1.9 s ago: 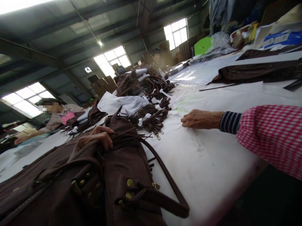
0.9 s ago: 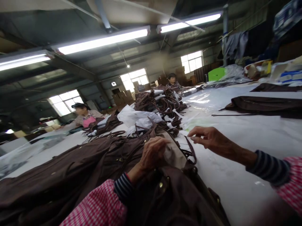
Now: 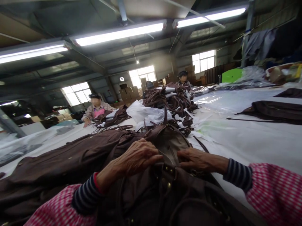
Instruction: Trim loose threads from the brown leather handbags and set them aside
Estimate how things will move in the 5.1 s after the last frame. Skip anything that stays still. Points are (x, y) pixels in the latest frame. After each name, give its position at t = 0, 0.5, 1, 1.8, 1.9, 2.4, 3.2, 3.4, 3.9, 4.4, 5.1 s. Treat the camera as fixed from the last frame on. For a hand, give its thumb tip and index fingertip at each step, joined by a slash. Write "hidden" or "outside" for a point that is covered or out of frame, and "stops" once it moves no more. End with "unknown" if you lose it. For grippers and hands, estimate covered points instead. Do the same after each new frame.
brown leather handbag: (168, 188) (174, 184) (174, 177) (178, 181) (180, 183) (177, 180) stops
left hand: (163, 157)/(153, 164) (168, 158)/(168, 157) (162, 146)/(162, 148) (166, 141)/(166, 143) (167, 142)/(166, 144) (167, 141)/(166, 142) (165, 140)/(165, 141) stops

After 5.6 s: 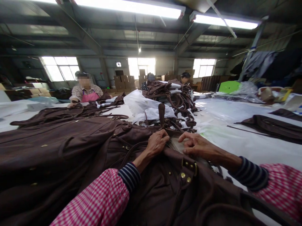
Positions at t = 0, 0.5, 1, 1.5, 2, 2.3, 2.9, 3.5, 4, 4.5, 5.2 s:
brown leather handbag: (182, 185) (181, 187) (182, 187) (181, 187) (181, 187) (180, 187) (178, 184) (176, 180) (178, 175) (178, 169) (183, 181)
bundled brown strap with white wrap: hidden hidden hidden hidden hidden hidden hidden hidden hidden (183, 124) (213, 120)
left hand: (167, 138)/(168, 140) (167, 138)/(167, 139) (167, 138)/(167, 140) (167, 138)/(168, 140) (167, 137)/(167, 139) (167, 137)/(167, 139) (169, 143)/(172, 141) (174, 135)/(172, 137) (184, 143)/(183, 143) (181, 140)/(179, 145) (178, 135)/(177, 139)
right hand: (186, 153)/(181, 144) (186, 153)/(181, 143) (187, 153)/(181, 143) (185, 154)/(177, 145) (186, 154)/(178, 145) (184, 152)/(177, 146) (183, 148)/(176, 147) (181, 147)/(179, 145) (182, 139)/(183, 136) (186, 130)/(189, 130) (214, 120)/(211, 118)

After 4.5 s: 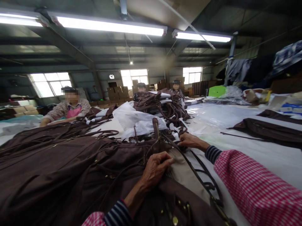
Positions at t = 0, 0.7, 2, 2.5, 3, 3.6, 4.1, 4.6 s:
brown leather handbag: (172, 200) (179, 217) (182, 222) outside (184, 224) (176, 197) (173, 199) (172, 203)
bundled brown strap with white wrap: (176, 137) (205, 132) (198, 164) (197, 170) (197, 168) (200, 172) (199, 176) (195, 171)
left hand: (173, 161)/(172, 166) (170, 155)/(169, 159) (172, 161)/(172, 165) (171, 162)/(171, 166) (173, 160)/(173, 164) (172, 160)/(171, 164) (171, 161)/(171, 163) (168, 154)/(164, 154)
right hand: (180, 143)/(183, 143) (206, 132)/(202, 130) (176, 143)/(183, 146) (171, 146)/(174, 150) (177, 151)/(174, 150) (177, 155)/(173, 155) (176, 155)/(176, 155) (170, 145)/(172, 147)

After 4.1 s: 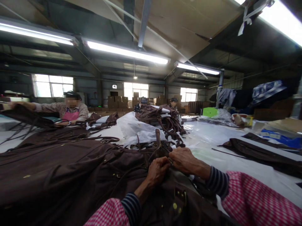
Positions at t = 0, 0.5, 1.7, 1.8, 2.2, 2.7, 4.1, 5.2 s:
brown leather handbag: (171, 201) (171, 202) (172, 190) (172, 190) (172, 193) (173, 193) (172, 197) outside
bundled brown strap with white wrap: (193, 180) (190, 175) (171, 166) (170, 167) (172, 168) (174, 167) (172, 167) (196, 180)
left hand: (170, 166)/(170, 169) (168, 160)/(164, 160) (168, 157)/(164, 155) (168, 157)/(164, 157) (169, 158)/(167, 164) (170, 158)/(168, 164) (170, 157)/(167, 161) (176, 169)/(181, 167)
right hand: (175, 161)/(174, 162) (170, 152)/(171, 154) (166, 157)/(166, 161) (166, 158)/(167, 161) (167, 157)/(167, 161) (169, 157)/(171, 159) (169, 156)/(168, 158) (192, 166)/(191, 166)

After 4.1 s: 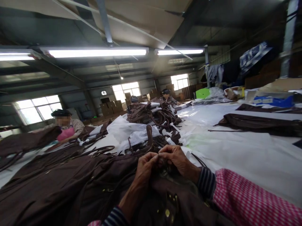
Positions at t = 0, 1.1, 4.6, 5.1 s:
brown leather handbag: (168, 200) outside (173, 179) (180, 199)
bundled brown strap with white wrap: (165, 164) (191, 173) hidden hidden
left hand: (161, 156)/(160, 160) (166, 169)/(172, 165) unknown
right hand: (160, 155)/(160, 156) (185, 159)/(185, 159) (160, 140)/(158, 142) (178, 159)/(177, 161)

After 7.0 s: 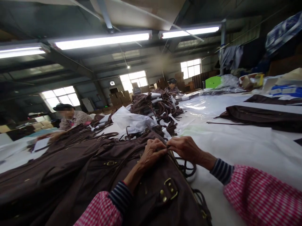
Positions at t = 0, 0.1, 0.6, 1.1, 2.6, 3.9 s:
brown leather handbag: (163, 191) (162, 197) (165, 204) (159, 194) (146, 186) (157, 193)
left hand: (167, 150)/(167, 151) (166, 149)/(165, 152) (163, 144)/(161, 150) (162, 145)/(160, 150) outside (175, 158)/(170, 150)
right hand: (169, 146)/(169, 146) (171, 141)/(169, 141) (188, 182)/(182, 182) (203, 208)/(206, 213) (188, 180)/(187, 182) (172, 155)/(169, 153)

